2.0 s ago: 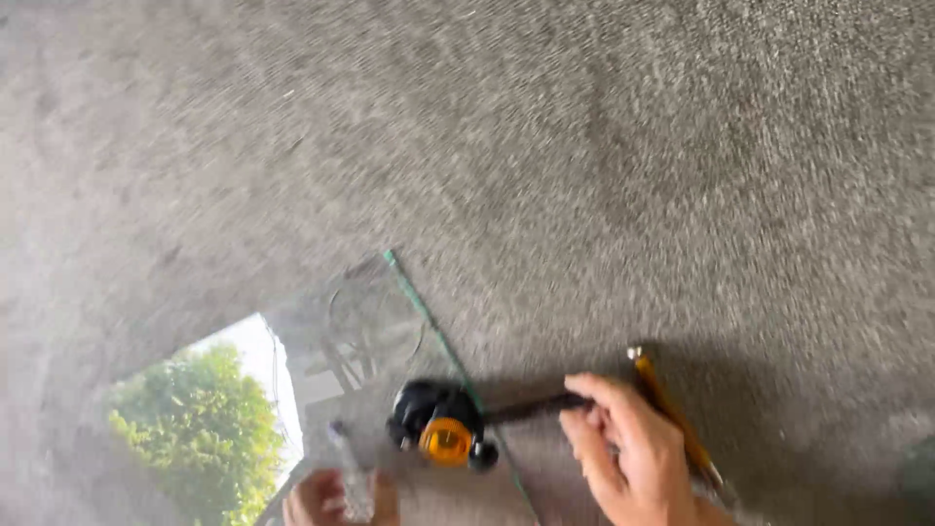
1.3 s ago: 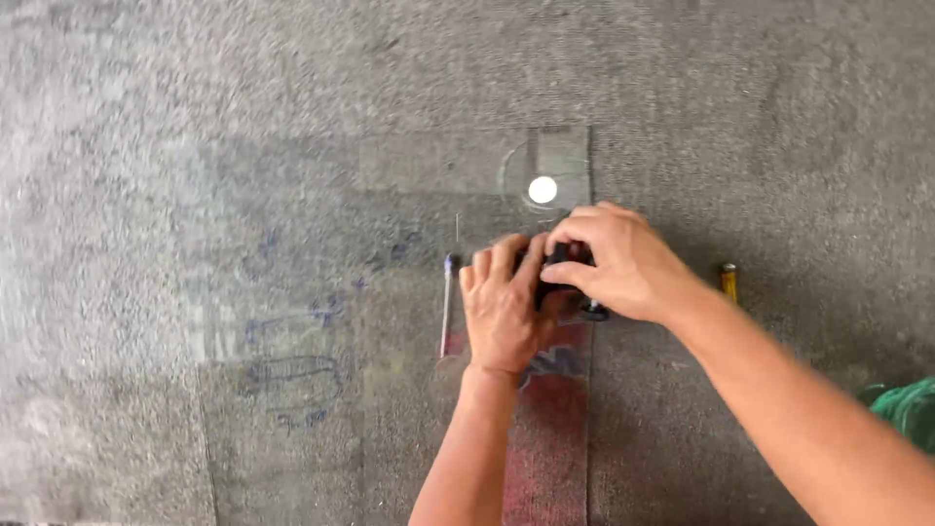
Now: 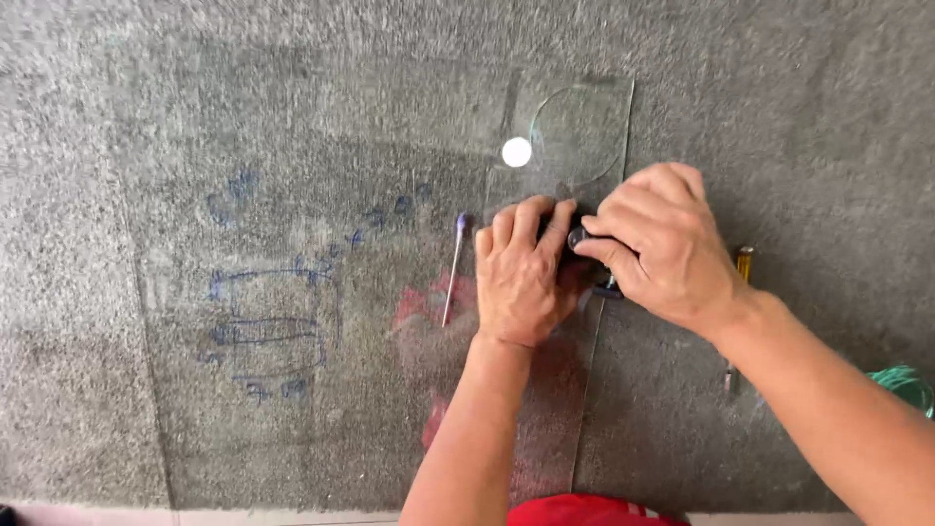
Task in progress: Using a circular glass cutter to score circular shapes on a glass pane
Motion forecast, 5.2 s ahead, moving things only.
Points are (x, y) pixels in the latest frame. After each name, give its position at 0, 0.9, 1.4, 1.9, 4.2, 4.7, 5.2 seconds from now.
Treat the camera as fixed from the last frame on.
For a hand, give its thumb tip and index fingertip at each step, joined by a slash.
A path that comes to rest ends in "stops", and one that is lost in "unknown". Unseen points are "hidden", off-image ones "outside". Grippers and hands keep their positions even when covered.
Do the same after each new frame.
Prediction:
black circular glass cutter with orange knob: (584, 251) (685, 281) stops
thin swab stick with purple tip: (453, 270) (522, 242) (444, 226) (712, 488) hidden hidden outside
left hand: (584, 271)/(572, 204) (539, 276)/(526, 248) (448, 283)/(418, 272) unknown
right hand: (572, 247)/(591, 232) (751, 249)/(754, 264) (606, 506)/(614, 522) outside outside unknown

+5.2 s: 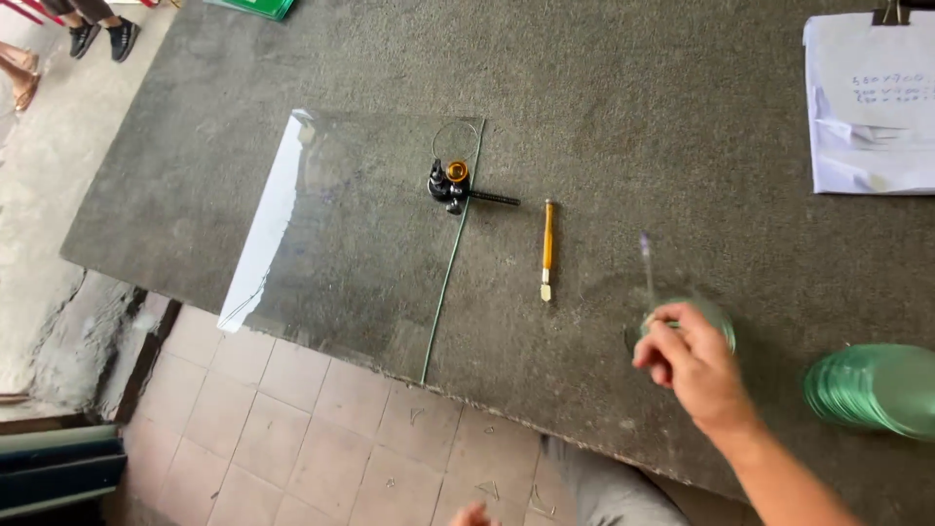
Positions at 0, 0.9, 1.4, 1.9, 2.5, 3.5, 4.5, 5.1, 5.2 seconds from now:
black circular glass cutter with orange knob: (453, 184) (425, 174) (413, 166) (408, 154) (411, 158) (372, 151) (444, 164) (411, 176) (402, 173)
thin swab stick with purple tip: (649, 278) (479, 197) (466, 228) (443, 227) (477, 181) (399, 238) stops
left hand: (489, 492)/(483, 480) (405, 234)/(408, 229) (384, 191)/(380, 185) (379, 168)/(380, 162) (376, 171)/(378, 171) (326, 180)/(302, 170) stops
right hand: (654, 327)/(648, 331) (504, 210)/(505, 217) (487, 249)/(482, 251) (447, 265)/(448, 249) (497, 181)/(494, 196) (403, 167)/(415, 158) (499, 176)/(510, 156) (435, 219)/(433, 239) (423, 212)/(421, 235)

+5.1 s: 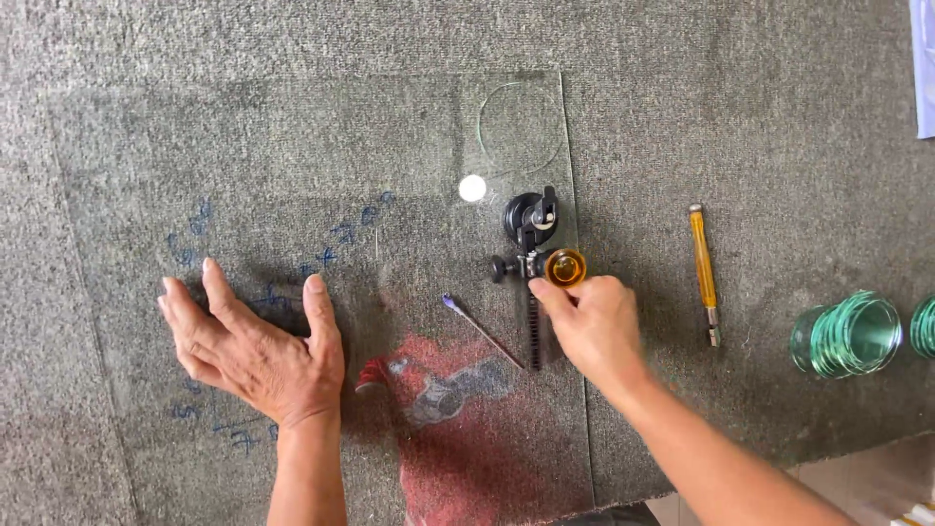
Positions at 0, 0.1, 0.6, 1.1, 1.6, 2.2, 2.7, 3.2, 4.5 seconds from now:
black circular glass cutter with orange knob: (536, 251) (526, 252) (508, 268) (514, 259) (515, 221) (518, 206) (524, 193) (531, 181) (541, 184)
left hand: (318, 281)/(209, 267) (318, 281)/(208, 267) (322, 279)/(208, 266) (303, 285)/(190, 277) (305, 286)/(192, 277) (305, 286)/(191, 278) (307, 288)/(193, 278) (309, 289)/(193, 278) (436, 170)/(408, 157)
right hand: (534, 284)/(549, 321) (514, 281)/(522, 318) (516, 306)/(500, 246) (479, 279)/(463, 180) (465, 243)/(465, 138) (459, 208)/(481, 111) (472, 183)/(510, 88) (492, 161)/(540, 74) (553, 200)/(567, 186)

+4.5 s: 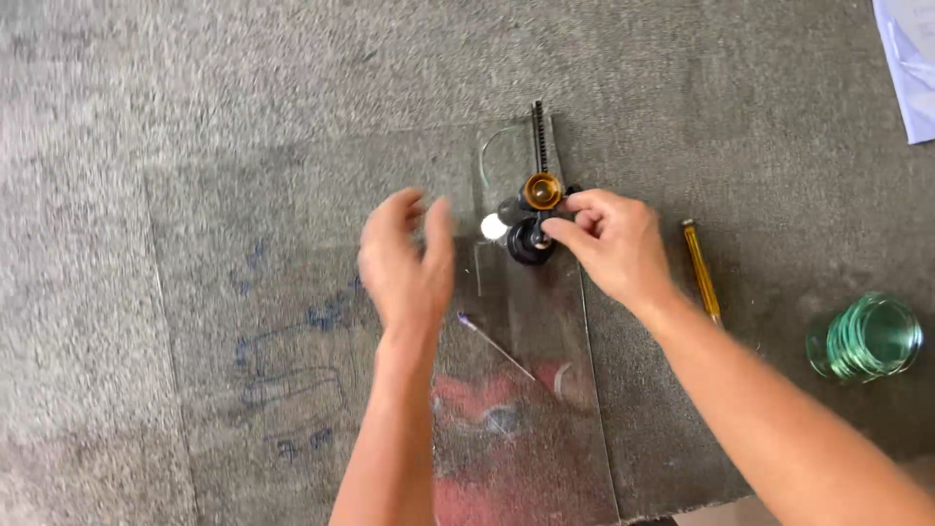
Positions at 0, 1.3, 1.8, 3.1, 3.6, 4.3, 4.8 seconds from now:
black circular glass cutter with orange knob: (536, 213) (539, 209) (413, 399) (612, 418) (620, 426) (614, 368) (581, 336)
yellow pen-style glass cutter: (701, 272) (701, 272) (659, 282) (704, 280) stops
left hand: (442, 207)/(419, 198) (531, 167)/(526, 172) (374, 363)/(378, 358) (607, 362)/(599, 373) (585, 349)/(577, 337) (567, 399)/(584, 337) (567, 358)/(553, 307)
right hand: (547, 226)/(560, 213) (561, 259)/(573, 248) (670, 305)/(685, 294) (633, 391)/(615, 381) (619, 388)/(606, 386) (638, 352)/(634, 346) (651, 320)/(637, 319)

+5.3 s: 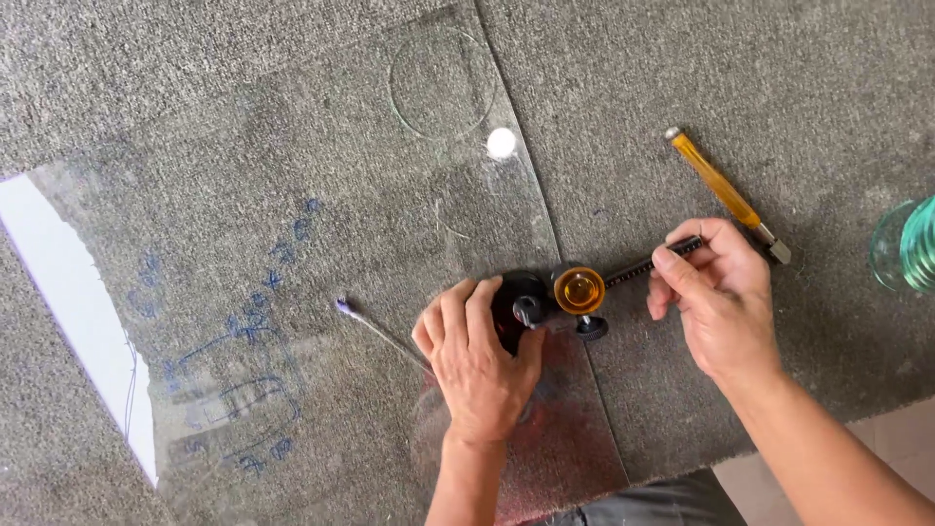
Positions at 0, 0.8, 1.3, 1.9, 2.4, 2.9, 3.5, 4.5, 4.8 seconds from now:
black circular glass cutter with orange knob: (562, 297) (564, 302) (537, 265) (531, 259) (570, 301) (562, 297) (538, 286) (529, 308) (544, 294)
left hand: (540, 326)/(497, 281) (512, 297)/(489, 261) (501, 300)/(489, 261) (509, 297)/(489, 260) (508, 296)/(496, 261) (520, 317)/(502, 258) (521, 318)/(507, 255) (527, 319)/(501, 256) (532, 317)/(504, 264)
right hand: (659, 254)/(671, 242) (675, 259)/(676, 245) (546, 134)/(541, 112) (506, 135)/(494, 109) (677, 245)/(681, 241) (671, 260)/(672, 255) (552, 311)/(565, 275) (500, 286)/(535, 283) (487, 258)/(543, 269)

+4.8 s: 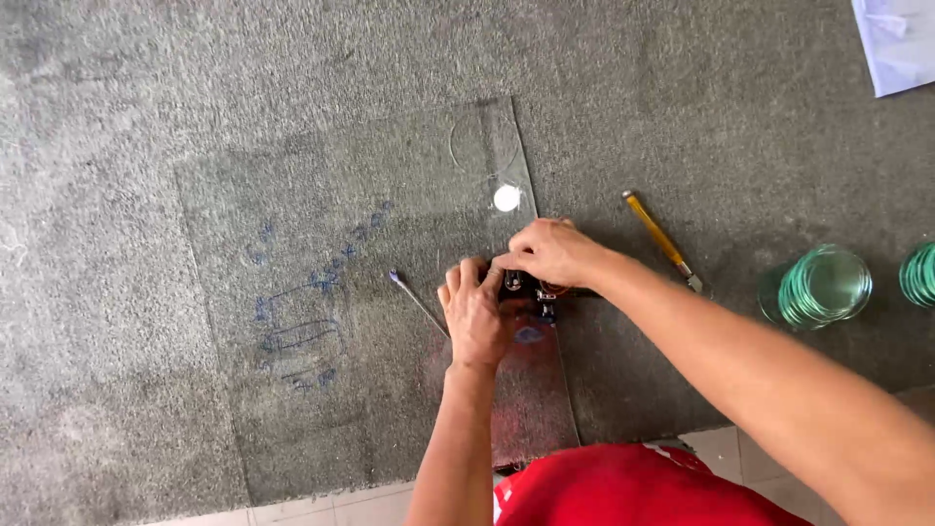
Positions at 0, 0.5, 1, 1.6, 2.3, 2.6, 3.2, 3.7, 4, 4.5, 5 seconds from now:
black circular glass cutter with orange knob: (530, 289) (545, 283) (545, 283) (545, 283) (545, 283) (545, 283) (545, 283) (545, 283) (545, 283) (545, 283) (553, 282)
thin swab stick with purple tip: (419, 302) (408, 294) (578, 350) (598, 251) (545, 256) (542, 276) (490, 266) (543, 333) (539, 322) (443, 333) (443, 333)
left hand: (520, 307)/(506, 267) (425, 317)/(408, 313) (565, 373)/(569, 368) (595, 337)/(592, 338) (430, 357)/(394, 355) (361, 303)/(311, 288) (369, 294)/(312, 269) stops
right hand: (496, 256)/(531, 269) (629, 331)/(631, 329) (614, 374)/(618, 376) (628, 268)/(628, 271) (598, 245)/(596, 265) (564, 311)/(570, 313) (473, 298)/(463, 302) (547, 367)/(544, 377) (537, 354)/(534, 360) (528, 346)/(526, 356) (588, 289)/(606, 287)

